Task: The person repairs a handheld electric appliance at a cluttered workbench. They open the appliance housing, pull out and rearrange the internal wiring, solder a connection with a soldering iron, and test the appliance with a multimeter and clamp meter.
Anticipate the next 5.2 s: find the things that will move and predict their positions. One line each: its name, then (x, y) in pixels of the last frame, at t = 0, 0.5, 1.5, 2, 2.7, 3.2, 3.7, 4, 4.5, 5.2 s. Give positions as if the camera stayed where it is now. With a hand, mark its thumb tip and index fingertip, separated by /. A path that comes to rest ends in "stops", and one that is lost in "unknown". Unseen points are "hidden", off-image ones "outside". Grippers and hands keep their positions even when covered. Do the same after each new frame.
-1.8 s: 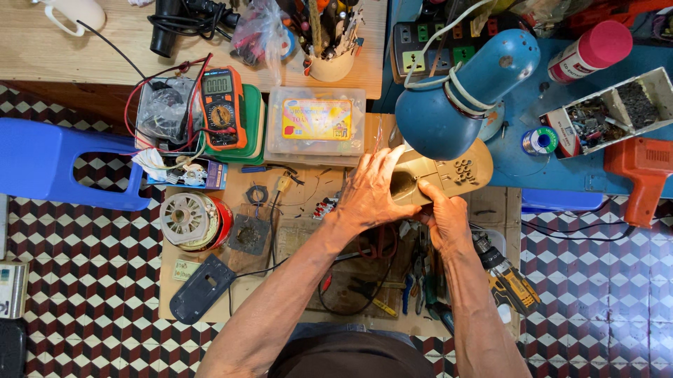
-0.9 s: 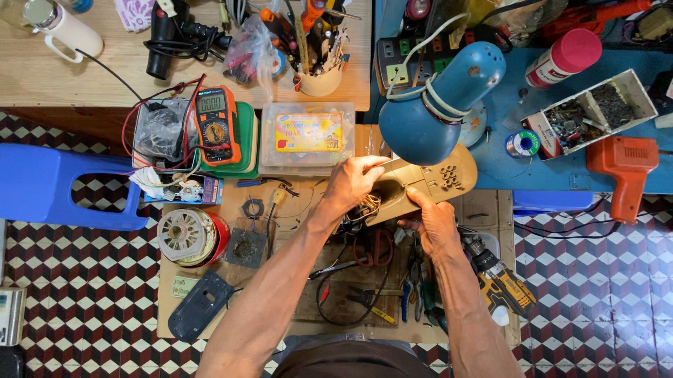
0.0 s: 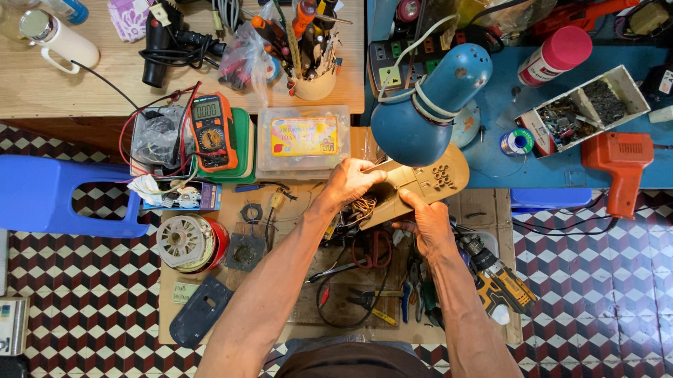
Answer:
left hand: (383, 175)/(380, 177) (374, 181)/(388, 161) (385, 173)/(388, 168) (385, 176)/(385, 172) (387, 175)/(387, 171) (387, 176)/(386, 172) (385, 175)/(379, 173) (381, 175)/(377, 172) (384, 175)/(379, 173) (372, 169)/(379, 167)

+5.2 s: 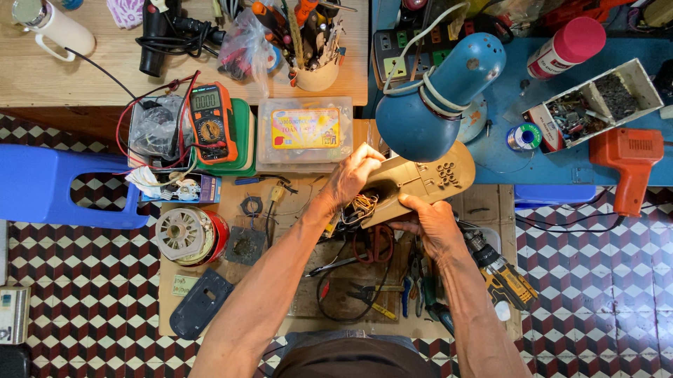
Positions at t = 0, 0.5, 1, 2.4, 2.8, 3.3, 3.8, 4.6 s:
tan plastic appliance housing: (414, 183) (410, 178) (410, 178) (410, 180) (412, 182) (417, 181) (421, 183) (430, 182)
left hand: (375, 163)/(382, 161) (377, 149)/(372, 157) (377, 149)/(374, 154) (386, 162)/(381, 159) (386, 164)/(381, 162) (393, 165)/(387, 164) (396, 166)/(390, 166) (406, 165)/(399, 165)
right hand: (405, 196)/(399, 195) (403, 188)/(399, 185) (402, 187)/(397, 186) (401, 188)/(396, 187) (404, 190)/(399, 187) (426, 185)/(414, 186) (419, 204)/(412, 202) (428, 195)/(425, 190)

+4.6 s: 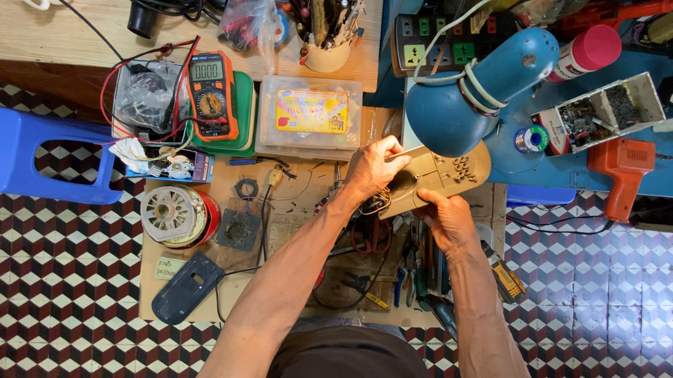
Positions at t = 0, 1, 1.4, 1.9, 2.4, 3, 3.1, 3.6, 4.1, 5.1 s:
tan plastic appliance housing: (429, 176) (422, 175) (421, 174) (417, 170) (409, 166) (418, 167) (420, 167) (423, 170) (421, 173) (413, 176)
wire bundle with switch assembly: (373, 202) (373, 202) (373, 202) (373, 202) (356, 197) (365, 200) (367, 200) (366, 201) (364, 203) (384, 206)
left hand: (408, 158)/(401, 158) (377, 122)/(396, 135) (376, 121)/(395, 134) (348, 123)/(360, 115) (341, 163)/(340, 153) (350, 164)/(353, 157) (352, 165)/(355, 158) (356, 169)/(357, 161) (348, 178)/(355, 162) (356, 187)/(348, 160)
right hand: (425, 189)/(423, 184) (416, 188)/(414, 183) (415, 187)/(414, 182) (412, 184)/(409, 179) (403, 180)/(400, 176) (414, 182)/(409, 178) (416, 182)/(411, 178) (418, 188)/(416, 183) (417, 187)/(415, 182) (407, 189)/(403, 186)

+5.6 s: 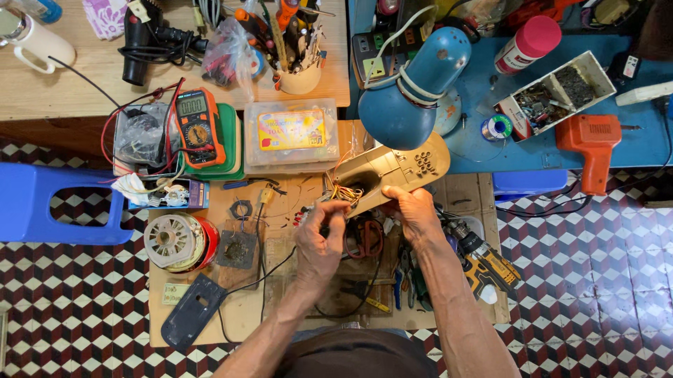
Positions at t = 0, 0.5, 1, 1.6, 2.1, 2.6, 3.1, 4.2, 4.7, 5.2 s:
tan plastic appliance housing: (391, 173) (396, 164) (392, 163) (398, 162) (396, 165) (367, 179) (367, 179) (371, 186) (368, 188) (402, 165)
wire bundle with switch assembly: (334, 200) (300, 208) stops
left hand: (341, 217)/(345, 209) (345, 206)/(357, 202) (344, 204)/(352, 201) (383, 202)/(357, 137) (387, 200)/(362, 140) (387, 206)/(362, 144) (387, 207)/(363, 144) (391, 214)/(369, 148) (385, 215)/(365, 149) (393, 203)/(369, 140)
right hand: (388, 187)/(384, 184) (392, 179)/(391, 174) (387, 177)/(387, 174) (390, 181)/(389, 178) (397, 176)/(391, 174) (419, 172)/(407, 176) (444, 179)/(437, 186) (444, 211)/(445, 218) (424, 189)/(408, 200) (409, 170)/(395, 179)

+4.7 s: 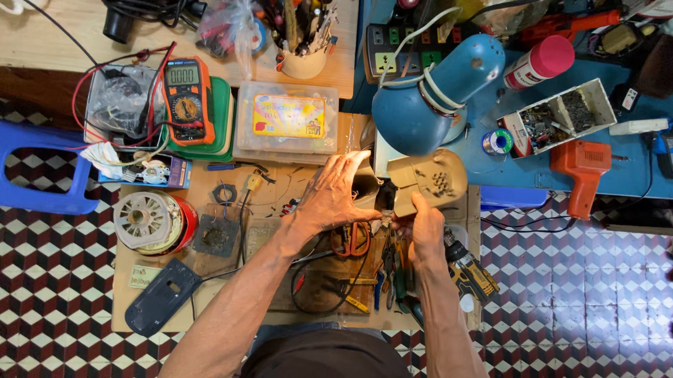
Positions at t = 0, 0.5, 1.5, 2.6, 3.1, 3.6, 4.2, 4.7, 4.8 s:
tan plastic appliance housing: (364, 188) (399, 167) (387, 163) (390, 164) (393, 162) stops
left hand: (378, 216)/(366, 148) (386, 205)/(370, 139) (378, 199)/(353, 134) (381, 202)/(359, 136) (381, 201)/(361, 135) (384, 196)/(366, 135) (385, 188)/(363, 132) stops
right hand: (418, 194)/(400, 203) (404, 173)/(388, 180) (387, 168)/(376, 172) (389, 170)/(380, 175) (389, 170)/(381, 170) (390, 172)/(382, 172) (389, 166)/(380, 166) (425, 179)/(405, 184) (423, 181)/(402, 184)

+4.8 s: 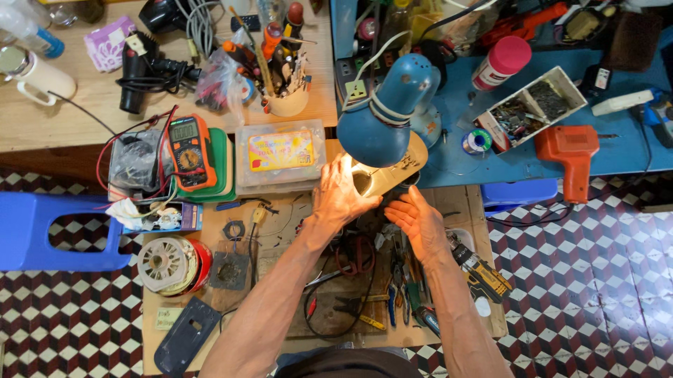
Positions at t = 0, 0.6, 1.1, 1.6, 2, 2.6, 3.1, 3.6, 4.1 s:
tan plastic appliance housing: (383, 172) (376, 167) (368, 175) (349, 200) (364, 209) (388, 200) (396, 201) stops
small crumpled white cloth: hidden hidden (394, 237) (384, 236) (400, 224) (436, 197) (439, 199) (439, 201) (433, 182)
left hand: (378, 200)/(350, 155) (375, 197)/(343, 156) (364, 206)/(335, 164) (334, 241)/(315, 181) (344, 246)/(330, 186) (370, 236)/(356, 178) (387, 243)/(371, 175) (388, 237)/(375, 174) (386, 238)/(378, 174)
right hand: (415, 189)/(400, 196) (413, 191)/(392, 196) (453, 201)/(427, 194) (389, 242)/(390, 228) (384, 231)/(384, 226) (432, 191)/(445, 175) (438, 189)/(441, 177) (444, 198)/(445, 181) (440, 179)/(452, 187)

